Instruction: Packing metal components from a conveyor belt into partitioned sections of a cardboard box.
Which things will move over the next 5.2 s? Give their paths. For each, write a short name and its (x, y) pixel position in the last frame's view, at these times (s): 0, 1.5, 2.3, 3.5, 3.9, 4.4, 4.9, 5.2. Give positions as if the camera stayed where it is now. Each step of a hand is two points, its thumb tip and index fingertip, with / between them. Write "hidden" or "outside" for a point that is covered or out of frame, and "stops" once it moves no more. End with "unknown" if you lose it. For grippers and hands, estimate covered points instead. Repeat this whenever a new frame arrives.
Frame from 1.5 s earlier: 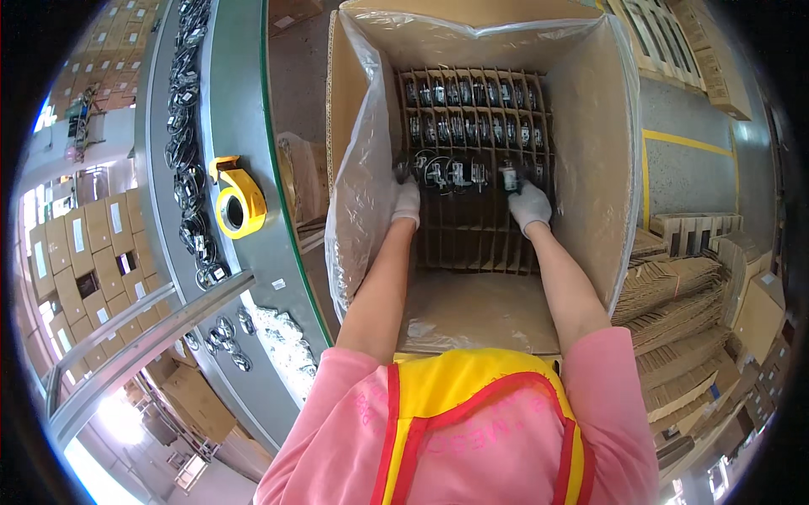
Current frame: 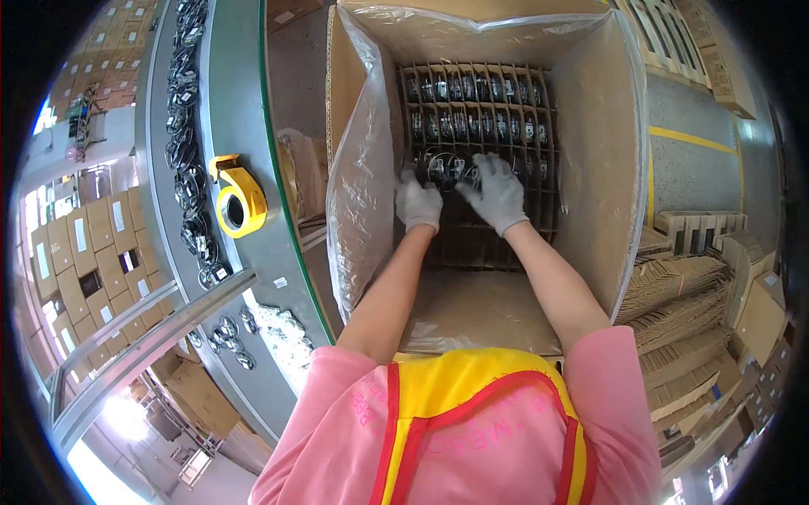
bunch of black coiled components: hidden hidden hidden hidden hidden (240, 338) (234, 347) (235, 393)
black coiled component with white label: (473, 173) (461, 161) (480, 159) (482, 166) (468, 160) hidden hidden hidden
left hand: (431, 182)/(416, 171) (455, 190)/(450, 173) (457, 179)/(453, 172) (361, 135)/(337, 111) (380, 269)/(352, 235) (357, 354)/(350, 334) (265, 312)/(247, 304) (273, 358)/(260, 353)
right hand: (467, 184)/(479, 155) (485, 169)/(474, 159) (479, 161)/(479, 144) (490, 173)/(496, 159) (475, 166)/(477, 155) (375, 91)/(368, 75) (232, 295)/(224, 271) (221, 284)/(221, 264)

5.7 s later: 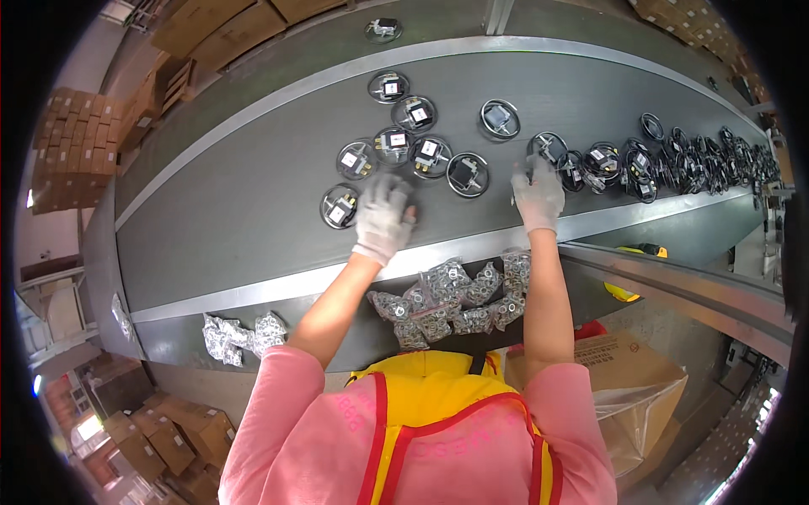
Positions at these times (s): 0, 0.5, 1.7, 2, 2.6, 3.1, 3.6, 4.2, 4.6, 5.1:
bunch of black coiled components: (340, 206) (340, 206) (340, 206) (340, 206) (340, 206) (279, 240) (254, 257) (265, 156) (295, 130) (308, 133)
bunch of black coiled components: (499, 120) (499, 120) (489, 119) (477, 116) (458, 147) (465, 145) (455, 169) (396, 153) (438, 153) (460, 97)
black coiled component with white label: (468, 174) (461, 199) (407, 215) (373, 230) (328, 242) (292, 223) hidden hidden hidden hidden
black coiled component with white label: (430, 157) (430, 157) (430, 157) (430, 157) (430, 157) (430, 157) (453, 170) hidden hidden hidden
black coiled component with white label: (547, 150) (525, 161) (454, 185) stops
left hand: (408, 212)/(408, 189) (462, 225)/(471, 192) (431, 236)/(438, 216) (388, 259)/(389, 245) (336, 266)/(329, 260) (318, 229)/(313, 227) (294, 258)/(280, 247) (300, 168)/(291, 161) (336, 153)/(330, 143) (329, 158)/(329, 137)
right hand: (517, 170)/(532, 162) (504, 172)/(518, 150) (511, 119)/(528, 105) (485, 118)/(500, 106) (459, 173)/(464, 163) (449, 164)/(451, 156) (450, 203)/(451, 186) (405, 186)/(401, 170) (432, 185)/(435, 171) (432, 113)/(444, 111)

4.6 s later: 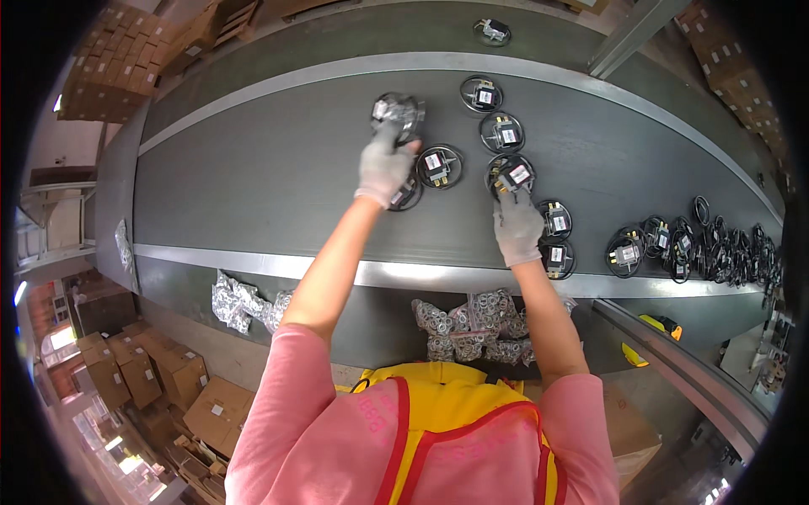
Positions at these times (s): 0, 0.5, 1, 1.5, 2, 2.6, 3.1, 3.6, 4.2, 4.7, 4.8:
bunch of black coiled components: (398, 116) (403, 121) (399, 153) (397, 163) (390, 213) (452, 58) (484, 82) (593, 489) (559, 464) (557, 458) (556, 457)
bunch of black coiled components: (511, 175) (553, 131) (550, 140) (565, 182) (504, 198) (549, 192) (540, 341) outside (536, 482) (536, 471) (535, 471)
black coiled component with white label: (403, 191) (403, 191) (403, 191) (403, 191) (403, 216) hidden hidden hidden hidden hidden hidden
black coiled component with white label: (439, 167) (439, 167) (399, 152) hidden hidden hidden hidden hidden hidden hidden hidden
black coiled component with white label: (502, 133) (502, 133) (530, 145) hidden hidden hidden hidden hidden hidden hidden hidden
black coiled component with white label: (552, 220) (552, 220) (552, 220) (523, 212) hidden hidden hidden hidden hidden hidden hidden
left hand: (413, 145)/(409, 132) (400, 145)/(404, 124) (382, 177)/(384, 165) (399, 189)/(397, 172) (383, 230)/(390, 208) (454, 92)/(446, 77) (464, 98)/(460, 82) (537, 417)/(559, 406) (533, 443)/(541, 436) (539, 435)/(544, 423) (540, 430)/(544, 419)
right hand: (498, 206)/(504, 194) (525, 140)/(535, 140) (538, 151)/(541, 149) (557, 197)/(556, 195) (495, 229)/(503, 215) (534, 214)/(540, 208) (499, 351)/(510, 330) (576, 489)/(589, 488) (533, 461)/(534, 462) (524, 453)/(526, 454) (520, 455)/(521, 455)

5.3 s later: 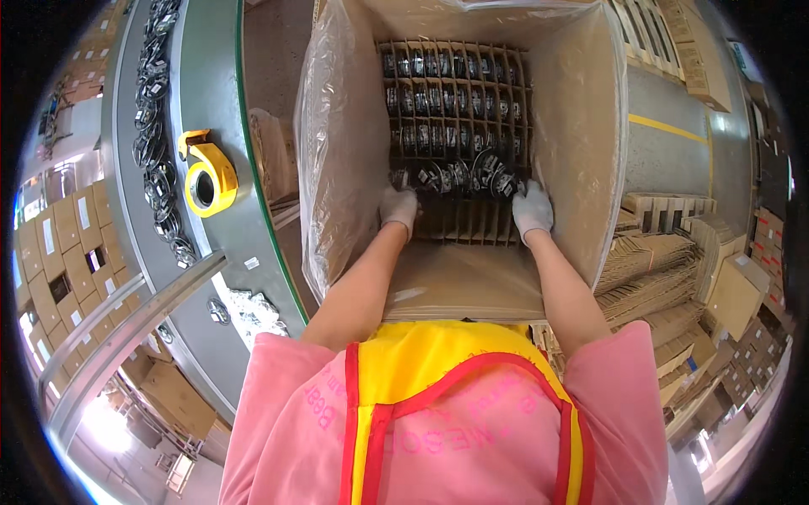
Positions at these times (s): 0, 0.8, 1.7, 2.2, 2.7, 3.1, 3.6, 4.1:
bunch of black coiled components: (496, 177) (477, 161) stops
right hand: (523, 191)/(530, 190) (526, 181)/(531, 186) (515, 198)/(524, 196) (512, 200)/(522, 194) (524, 192)/(526, 193) (520, 179)/(518, 186) (512, 188)/(520, 181) (498, 193)/(522, 190)

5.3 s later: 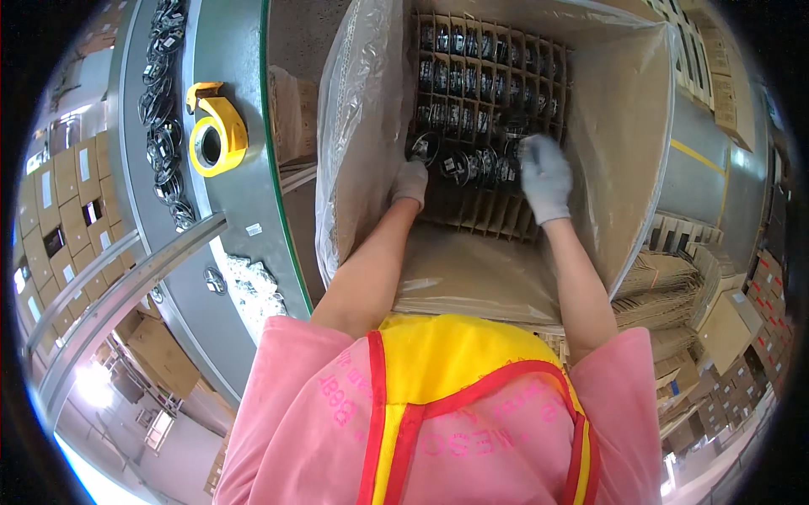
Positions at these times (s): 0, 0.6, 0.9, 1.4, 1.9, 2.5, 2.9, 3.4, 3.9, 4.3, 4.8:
left hand: (412, 162)/(410, 167) (414, 145)/(396, 140) (412, 140)/(390, 135) (442, 165)/(436, 150) (418, 170)/(408, 149) (411, 174)/(404, 160) (420, 178)/(417, 159) (467, 183)/(464, 154) (464, 173)/(457, 149) (480, 178)/(473, 158) (486, 167)/(472, 143)
right hand: (521, 152)/(529, 140) (450, 166)/(454, 149) (453, 169)/(458, 148) (448, 140)/(455, 137) (450, 154)/(455, 147) (443, 152)/(445, 141) (448, 162)/(448, 150) (502, 187)/(526, 166) (498, 183)/(519, 152) (523, 182)/(528, 173) (528, 179)/(530, 174)

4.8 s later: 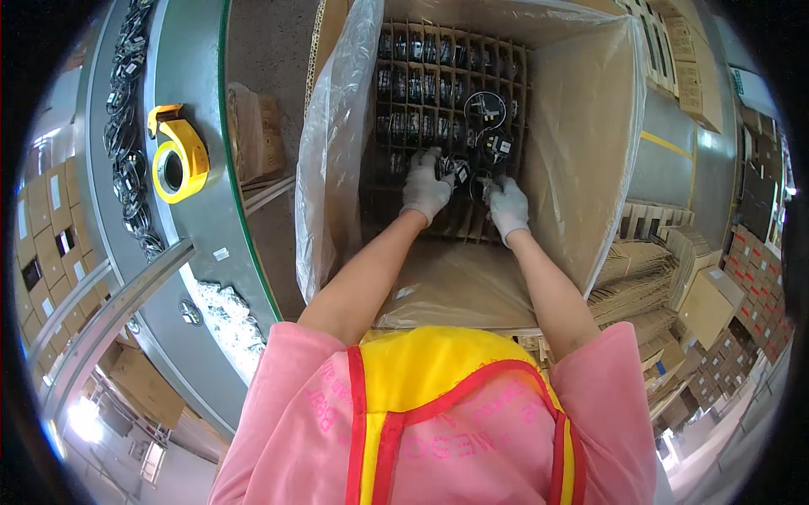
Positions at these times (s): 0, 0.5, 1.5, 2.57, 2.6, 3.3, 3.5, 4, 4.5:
black coiled component with white label: (484, 111) (484, 111) (484, 111) (484, 111) (484, 111) (480, 111) (472, 145) (484, 141) (471, 159)
left hand: (450, 176)/(436, 153) (451, 178)/(444, 177) (446, 178)/(438, 159) (442, 192)/(457, 177) (441, 192)/(456, 176) (478, 137)/(487, 122) (468, 145)/(467, 135) (474, 148)/(465, 138) (462, 160)/(457, 149)
right hand: (493, 186)/(496, 181) (487, 191)/(496, 178) (490, 183)/(497, 174) (494, 162)/(514, 137) (495, 166)/(514, 141) (495, 195)/(498, 170) (494, 190)/(499, 170) (517, 182)/(521, 185) (516, 193)/(521, 185)

